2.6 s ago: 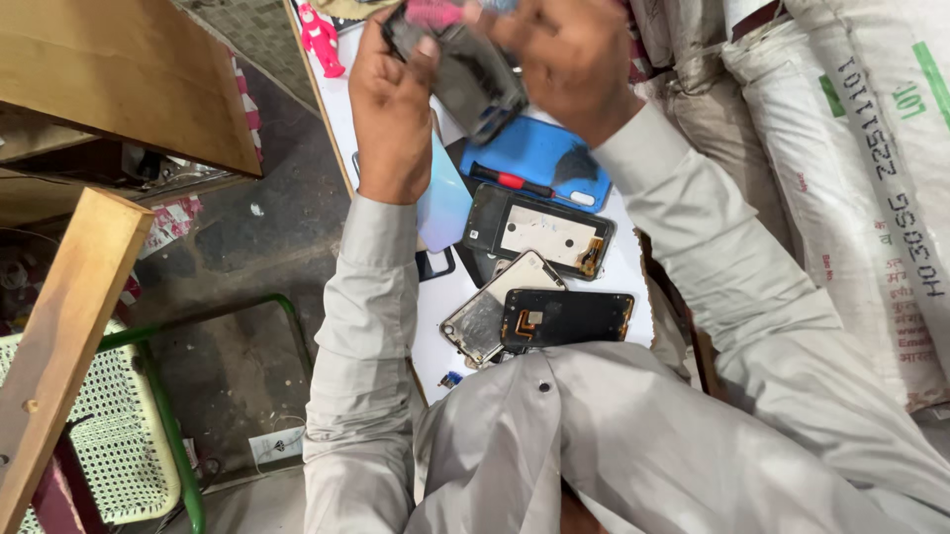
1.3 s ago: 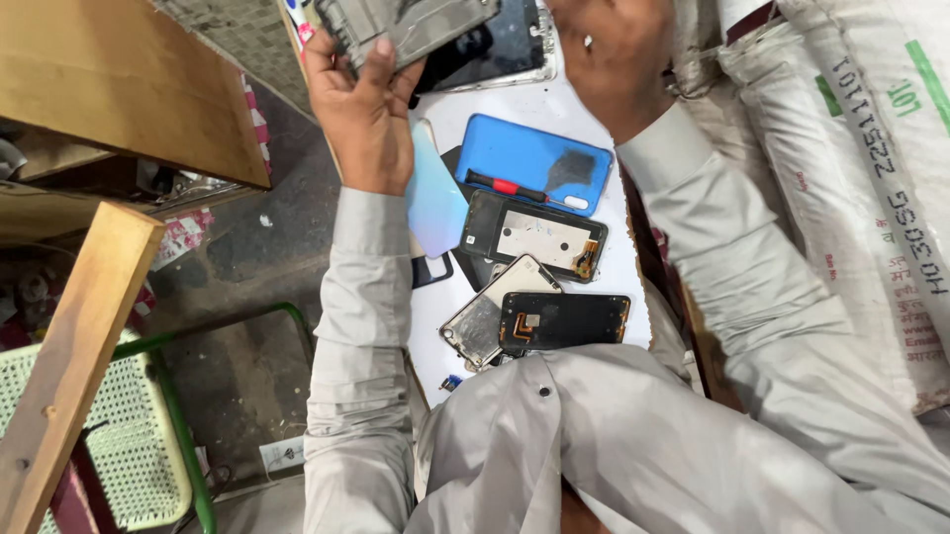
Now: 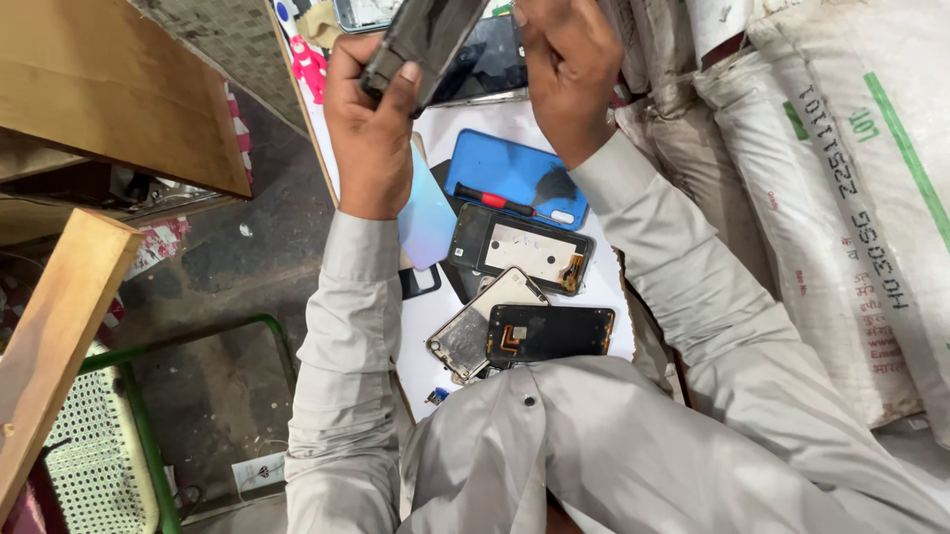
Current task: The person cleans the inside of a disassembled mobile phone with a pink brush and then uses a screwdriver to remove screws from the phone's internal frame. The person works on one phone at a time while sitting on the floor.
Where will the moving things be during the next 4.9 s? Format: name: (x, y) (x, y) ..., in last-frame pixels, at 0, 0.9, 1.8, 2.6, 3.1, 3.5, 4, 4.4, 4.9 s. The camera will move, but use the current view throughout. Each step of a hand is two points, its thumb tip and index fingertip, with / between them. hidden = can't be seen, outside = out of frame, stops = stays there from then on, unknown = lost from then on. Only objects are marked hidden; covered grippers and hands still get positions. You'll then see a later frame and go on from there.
gray phone internal frame: (430, 33) (432, 33) (401, 35) (425, 53) (407, 50) (443, 76) (375, 48) (393, 59) (388, 77)
pink toothbrush: hidden outside hidden (506, 42) (505, 38) (515, 42) (522, 57) stops
left hand: (414, 68)/(394, 57) (404, 74)/(381, 59) (368, 53)/(340, 17) (396, 84)/(372, 47) (377, 84)/(353, 41) (378, 87)/(360, 52) (336, 86)/(315, 45) (363, 93)/(346, 51) (355, 87)/(334, 56)
right hand: (503, 39)/(483, 19) (551, 17)/(542, 7) (545, 31)/(545, 40) (538, 42)/(529, 34) (528, 44)/(509, 28) (530, 53)/(513, 44) (541, 63)/(529, 54) stops

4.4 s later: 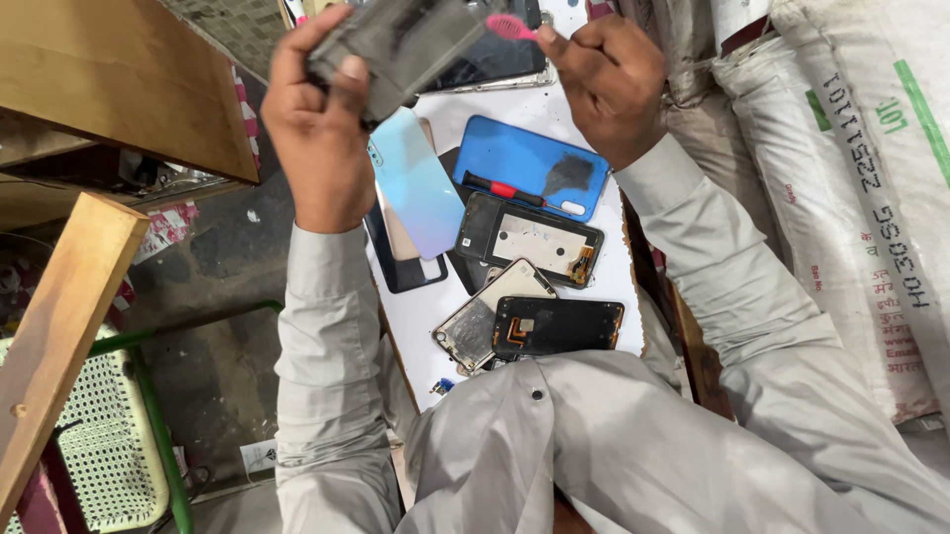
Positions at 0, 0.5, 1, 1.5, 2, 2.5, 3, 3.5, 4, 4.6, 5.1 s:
gray phone internal frame: (401, 42) (396, 61) (397, 49) (437, 95) (341, 56) (394, 68) (434, 66) (466, 66) (470, 45) (469, 51) (470, 57)
pink toothbrush: (536, 36) (532, 35) (524, 23) (520, 62) (517, 94) (510, 110) stops
red and black screwdriver: (503, 190) (503, 190) (503, 190) (503, 190) (503, 190) (503, 190) (542, 140) (596, 80) (538, 101) (545, 80) (538, 78)
left hand: (370, 77)/(353, 33) (362, 71)/(340, 38) (367, 72)/(349, 32) (388, 104)/(395, 74) (297, 76)/(265, 42) (349, 95)/(328, 64) (390, 101)/(365, 61) (427, 110)/(417, 61) (437, 81)/(432, 48) (436, 82)/(431, 55) (440, 85)/(434, 58)
right hand: (557, 44)/(542, 28) (558, 44)/(545, 31) (549, 43)/(538, 17) (580, 32)/(580, 28) (521, 105)/(509, 85) (525, 189)/(524, 164) (547, 175)/(559, 131) (564, 90)/(575, 66) (522, 100)/(514, 73) (525, 98)/(512, 69) (526, 80)/(517, 56)

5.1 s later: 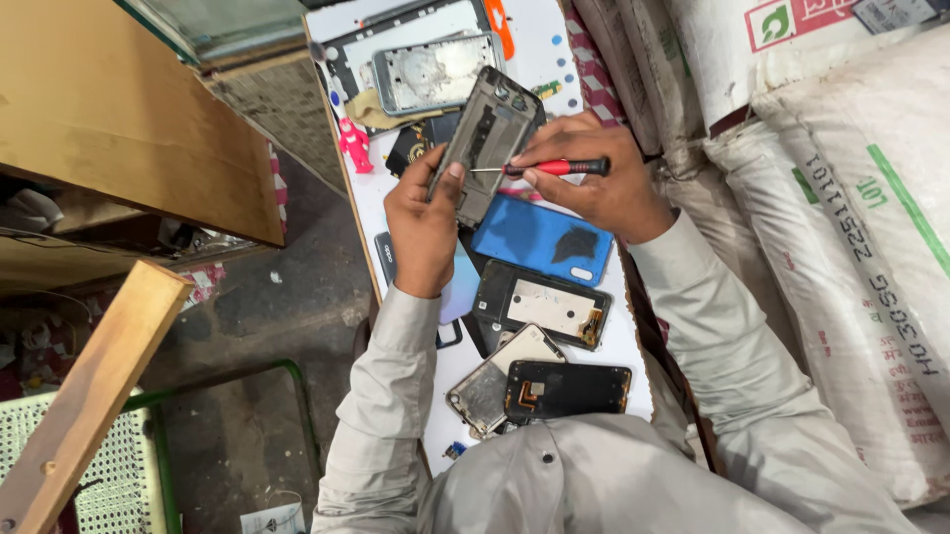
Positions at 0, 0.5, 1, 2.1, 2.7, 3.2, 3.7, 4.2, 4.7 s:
gray phone internal frame: (485, 145) (484, 150) (486, 155) (473, 142) (464, 143) (468, 146) (468, 153) (479, 166) (473, 170)
red and black screwdriver: (546, 168) (544, 170) (555, 154) (524, 212) (530, 205) (533, 204) (531, 209) (531, 200) (541, 211)
right hand: (536, 167)/(527, 148) (537, 166)/(526, 143) (543, 157)/(534, 136) (500, 196)/(497, 178) (503, 191)/(497, 182) (504, 192)/(500, 183) (504, 194)/(500, 185) (504, 188)/(497, 174) (511, 194)/(504, 190)

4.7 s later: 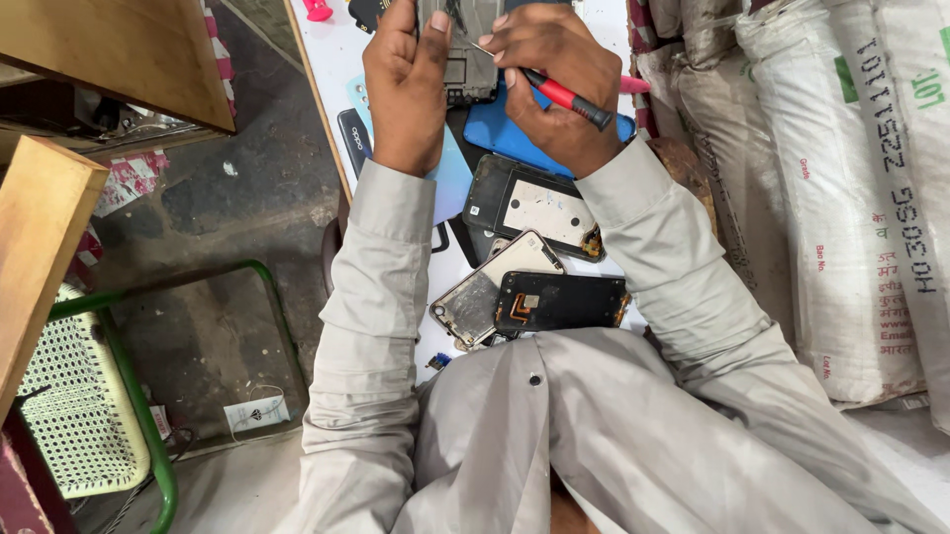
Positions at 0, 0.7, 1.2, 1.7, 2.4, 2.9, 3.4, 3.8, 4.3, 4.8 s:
gray phone internal frame: (463, 30) (463, 46) (472, 53) (469, 51) (474, 59) (465, 24) outside (446, 5) (436, 36) (439, 65)
red and black screwdriver: (549, 88) (535, 92) (544, 81) (545, 92) (534, 81) (532, 93) (523, 87) (524, 70) (543, 77) (554, 92)
left hand: (444, 19)/(451, 0) (447, 20)/(454, 32) (451, 21)/(461, 26) (445, 21)/(455, 20) (455, 30)/(462, 42) (453, 29)/(454, 1) (448, 1)/outside outside (392, 4)/outside (380, 52)/(438, 16)
right hand: (513, 63)/(505, 56) (502, 60)/(489, 48) (507, 53)/(500, 34) (505, 65)/(502, 59) (499, 51)/(495, 35) (497, 67)/(490, 53) (489, 65)/(481, 41) (487, 59)/(479, 31) (498, 82)/(491, 28) (521, 86)/(515, 41)

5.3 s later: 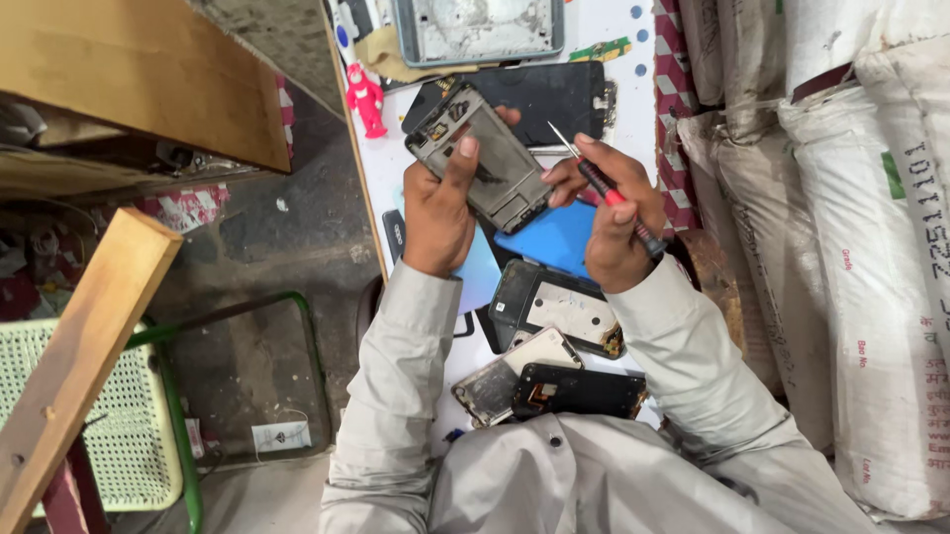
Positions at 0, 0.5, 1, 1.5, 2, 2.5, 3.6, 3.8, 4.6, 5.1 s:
gray phone internal frame: (482, 159) (494, 129) (480, 128) stops
red and black screwdriver: (607, 191) (561, 201) (556, 205) (550, 210) (557, 203) (556, 204) (544, 204) (548, 205) (553, 208) (562, 199)
left hand: (469, 137)/(491, 111) (475, 109)/(501, 85) (458, 108)/(491, 82) (471, 114)/(499, 91) (478, 112)/(506, 87) (481, 116)/(506, 83) (479, 111)/(505, 81) (478, 114)/(504, 84) (487, 120)/(511, 98) (485, 119)/(512, 96)
right hand: (626, 215)/(580, 137) (528, 192)/(525, 170) (526, 199)/(517, 178) (519, 186)/(519, 181) (525, 181)/(527, 167) (525, 183)/(521, 178) (515, 183)/(512, 174) (516, 185)/(512, 174) (523, 181)/(523, 176) (527, 171)/(535, 166)

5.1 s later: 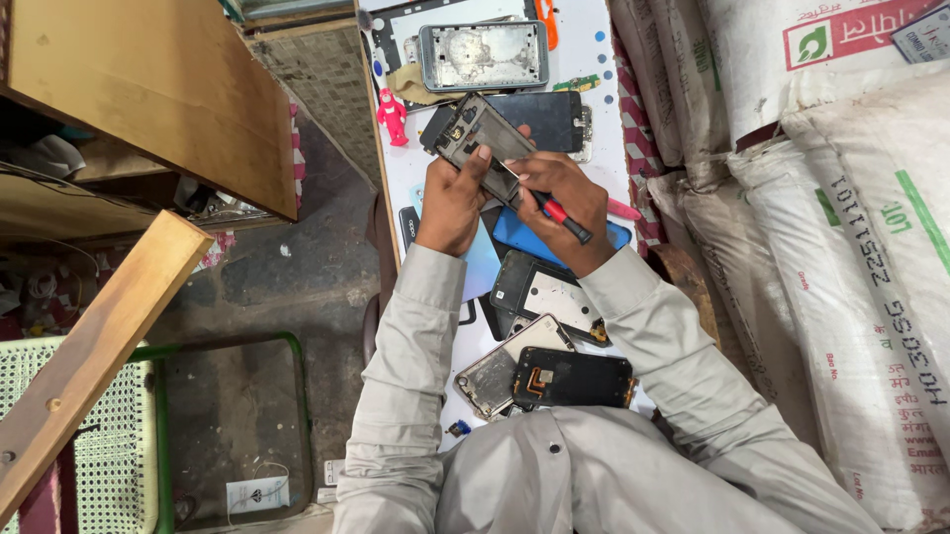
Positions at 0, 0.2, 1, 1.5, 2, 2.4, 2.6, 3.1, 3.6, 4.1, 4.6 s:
left hand: (484, 145)/(506, 130) (485, 145)/(507, 133) (483, 146)/(508, 130) (479, 146)/(504, 131) (478, 146)/(501, 133) (475, 146)/(495, 132) (474, 146)/(494, 132) (476, 144)/(497, 131) (473, 146)/(492, 131) (475, 145)/(497, 132) (482, 145)/(485, 170)

